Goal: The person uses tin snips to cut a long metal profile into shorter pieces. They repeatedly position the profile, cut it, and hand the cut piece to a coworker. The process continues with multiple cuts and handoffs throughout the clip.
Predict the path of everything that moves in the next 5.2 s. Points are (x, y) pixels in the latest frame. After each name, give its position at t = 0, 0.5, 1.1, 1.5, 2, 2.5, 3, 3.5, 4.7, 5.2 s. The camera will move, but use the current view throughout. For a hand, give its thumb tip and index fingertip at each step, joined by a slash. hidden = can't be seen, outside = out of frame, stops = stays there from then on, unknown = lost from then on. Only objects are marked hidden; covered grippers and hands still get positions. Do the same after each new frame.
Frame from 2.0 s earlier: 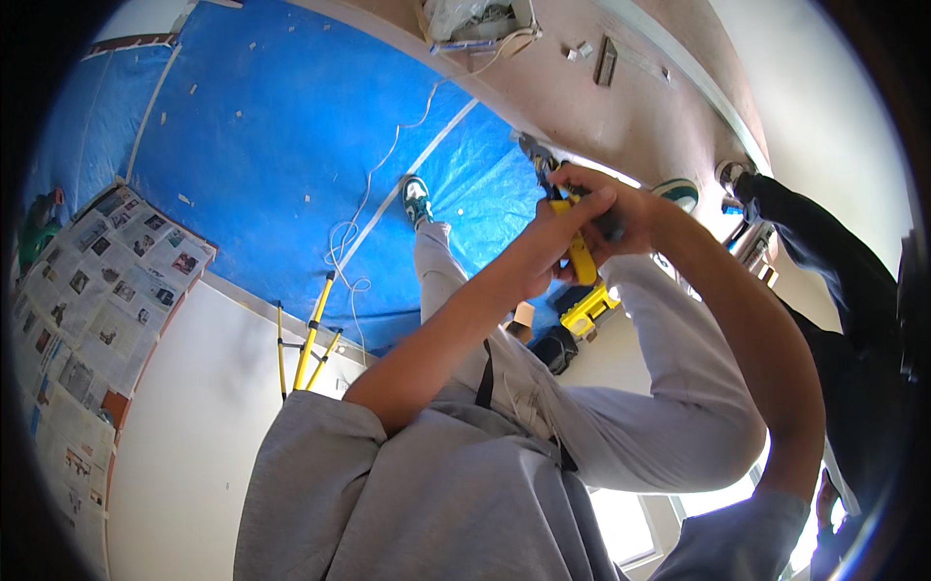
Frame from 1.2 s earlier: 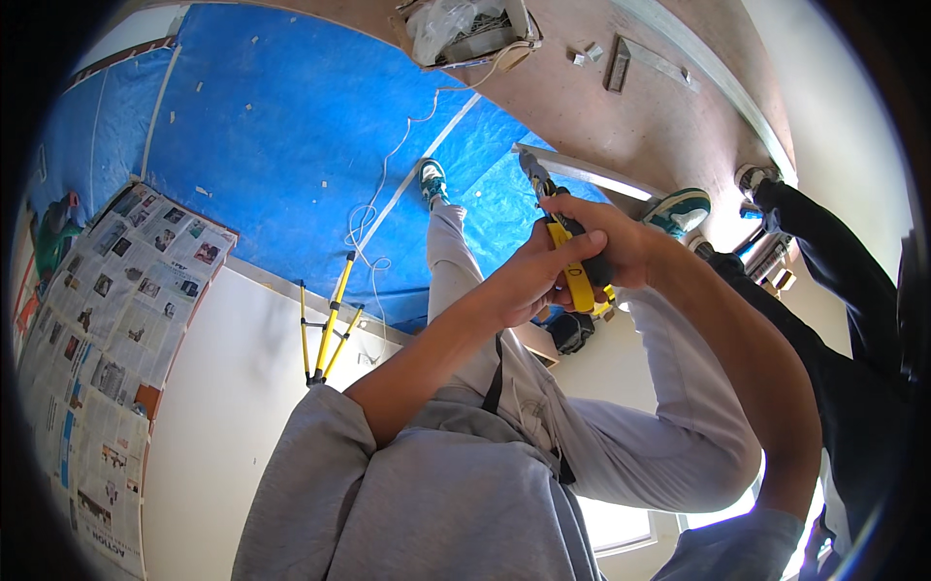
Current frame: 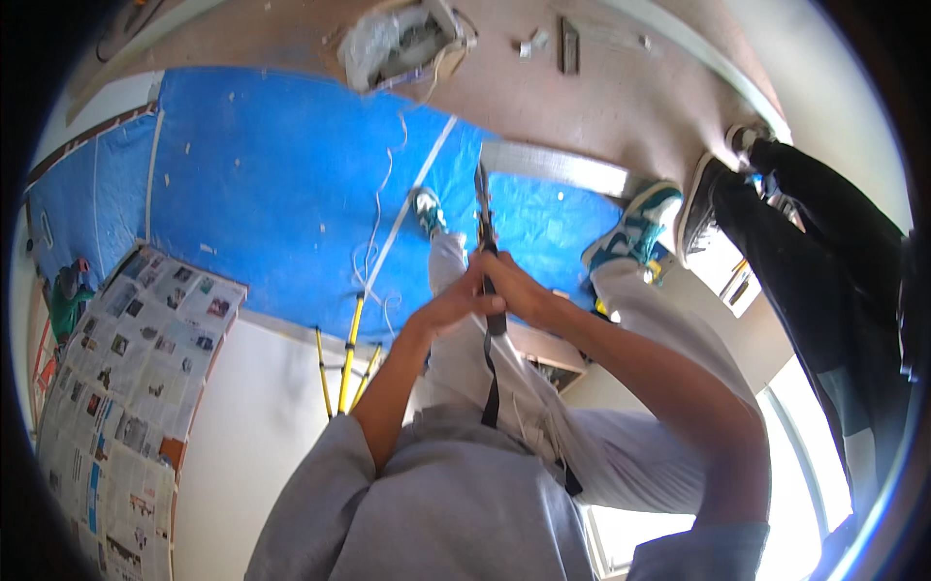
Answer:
yellow and black tin snips: (487, 237) (473, 220) (474, 208) (473, 206) (474, 204) (472, 201) (474, 194) (474, 195) (476, 213) (480, 200)
left hand: (505, 300)/(498, 239) (481, 283)/(461, 219) (481, 302)/(478, 233) (474, 290)/(480, 245) (479, 286)/(475, 239) (484, 280)/(470, 236) (485, 273)/(472, 217) (487, 268)/(472, 223) (500, 300)/(444, 233) (512, 287)/(440, 220)
right hand: (472, 256)/(475, 263) (458, 247)/(463, 235) (455, 238)/(470, 217) (454, 238)/(469, 219) (455, 234)/(465, 222) (456, 233)/(466, 226) (458, 225)/(462, 217) (456, 226)/(460, 218) (473, 254)/(451, 221) (482, 242)/(450, 214)

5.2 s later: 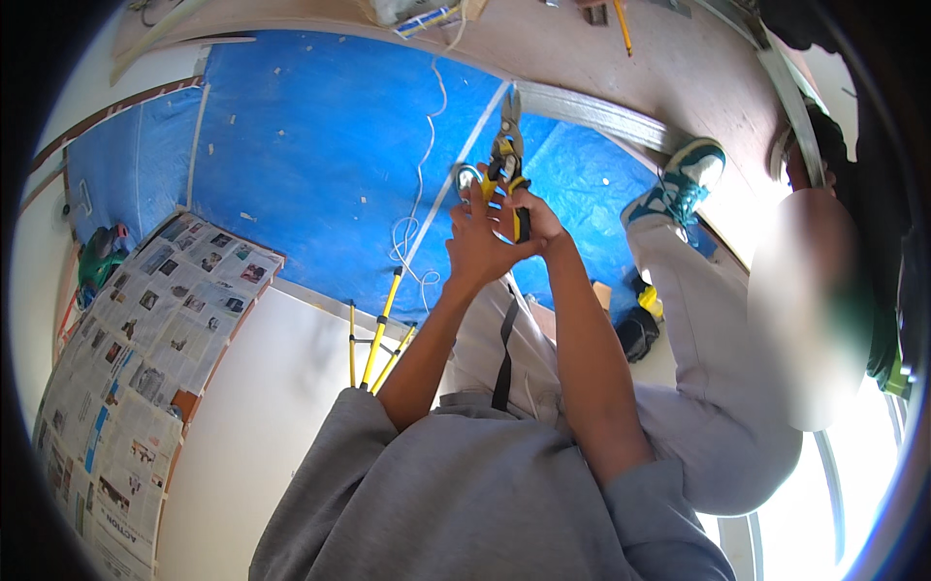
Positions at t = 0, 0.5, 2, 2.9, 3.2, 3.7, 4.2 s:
left hand: (539, 252)/(467, 180) (555, 241)/(506, 197) (516, 78)/(504, 67) (516, 79)/(507, 71) (517, 78)/(509, 72) (514, 76)/(508, 71) (498, 150)/(450, 113)
right hand: (507, 200)/(478, 174) (523, 191)/(483, 177) (474, 197)/(488, 191) (481, 196)/(495, 191) (482, 195)/(492, 188) (499, 194)/(476, 173) (500, 192)/(470, 172)

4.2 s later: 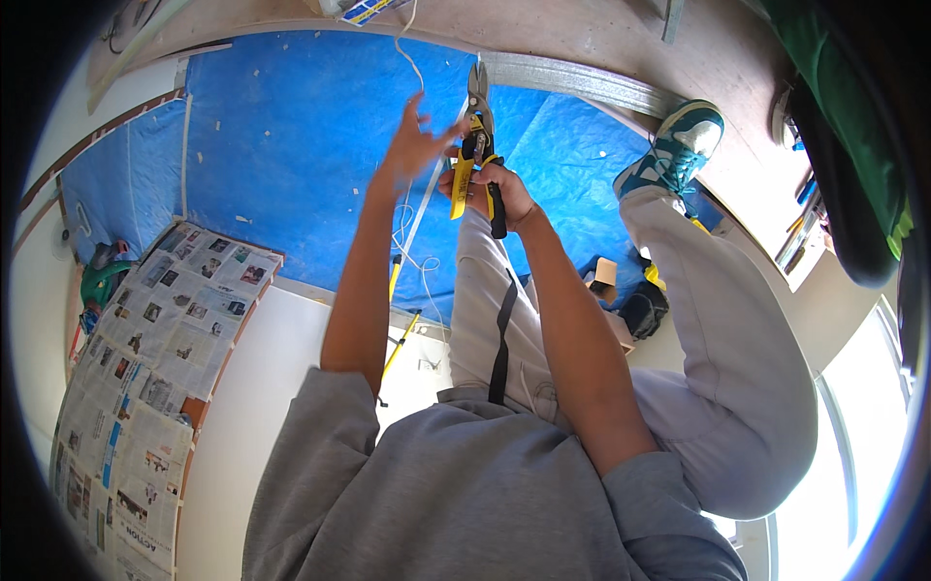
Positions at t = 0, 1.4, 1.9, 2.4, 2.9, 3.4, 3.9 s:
left hand: (472, 128)/(422, 95) (505, 214)/(463, 151) (504, 214)/(470, 153) (516, 216)/(463, 153) (499, 227)/(441, 156) (508, 220)/(464, 171) (509, 218)/(472, 175)
right hand: (476, 172)/(445, 154) (470, 159)/(460, 164) (462, 151)/(462, 170) (473, 159)/(458, 159) (467, 163)/(451, 161) (464, 154)/(459, 169) (465, 158)/(467, 169)

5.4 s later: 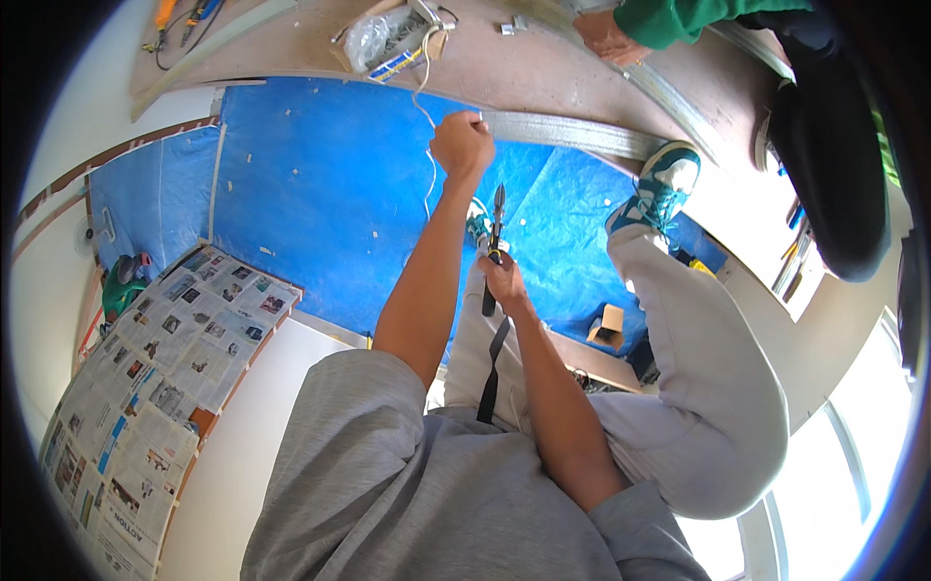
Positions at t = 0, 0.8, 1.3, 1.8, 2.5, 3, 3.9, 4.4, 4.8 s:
yellow and black tin snips: (495, 244) (525, 243) (523, 246) (530, 253) (548, 225) (566, 176) (559, 224) (561, 204) (563, 203)
silver metal profile: (570, 132) (559, 121) (564, 126) (369, 104) (436, 153) (411, 187) (454, 133) (456, 133) (458, 121)
left hand: (483, 123)/(474, 118) (460, 104)/(451, 102) (492, 93)/(459, 106) (396, 81)/(373, 45) (542, 133)/(537, 108) (505, 142)/(499, 118) (569, 143)/(570, 127) (566, 139)/(570, 127) (565, 133)/(570, 123)
right hand: (482, 261)/(489, 264) (511, 266)/(520, 260) (507, 268)/(517, 261) (514, 271)/(521, 266) (526, 248)/(540, 229) (569, 218)/(524, 180) (540, 249)/(546, 231) (546, 231)/(553, 204) (547, 231)/(554, 203)

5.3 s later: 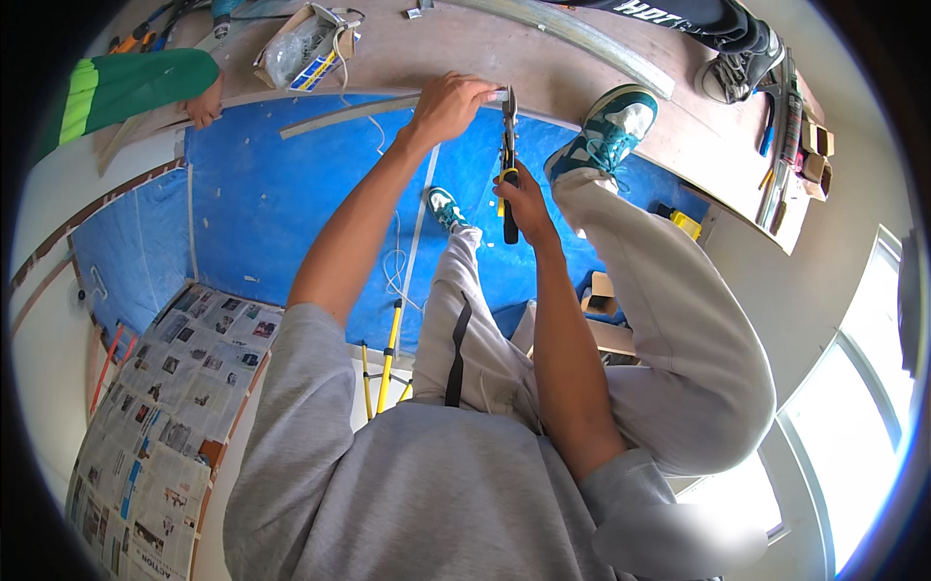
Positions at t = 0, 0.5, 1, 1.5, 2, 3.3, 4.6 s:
yellow and black tin snips: (509, 158) (506, 162) (500, 158) (544, 173) (613, 167) (618, 186) (640, 184)
silver metal profile: (388, 105) (385, 104) (387, 106) (454, 90) (519, 105) stops
left hand: (492, 92)/(494, 87) (491, 88)/(494, 83) (487, 92)/(489, 81) (533, 100)/(558, 90) (596, 110)/(607, 103) (586, 102)/(588, 101) (595, 96)/(595, 92)
right hand: (495, 189)/(502, 162) (495, 192)/(501, 162) (486, 186)/(498, 161) (536, 201)/(541, 171) (606, 192)/(599, 178) (617, 213)/(611, 187) (635, 209)/(640, 182)

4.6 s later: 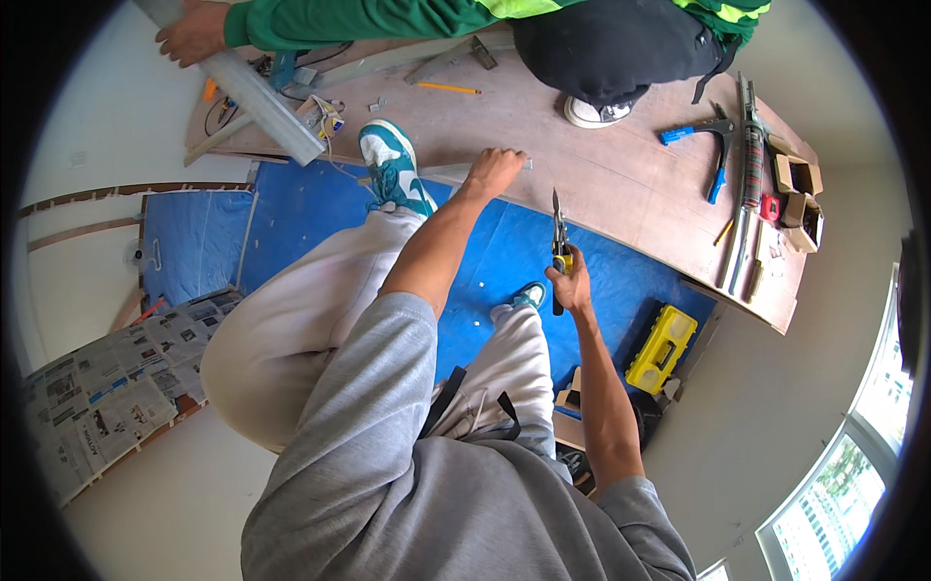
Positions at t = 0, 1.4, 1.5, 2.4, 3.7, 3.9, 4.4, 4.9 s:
yellow and black tin snips: (560, 247) (527, 238) (527, 234) stops
right hand: (548, 269)/(566, 247) (514, 257)/(532, 238) stops

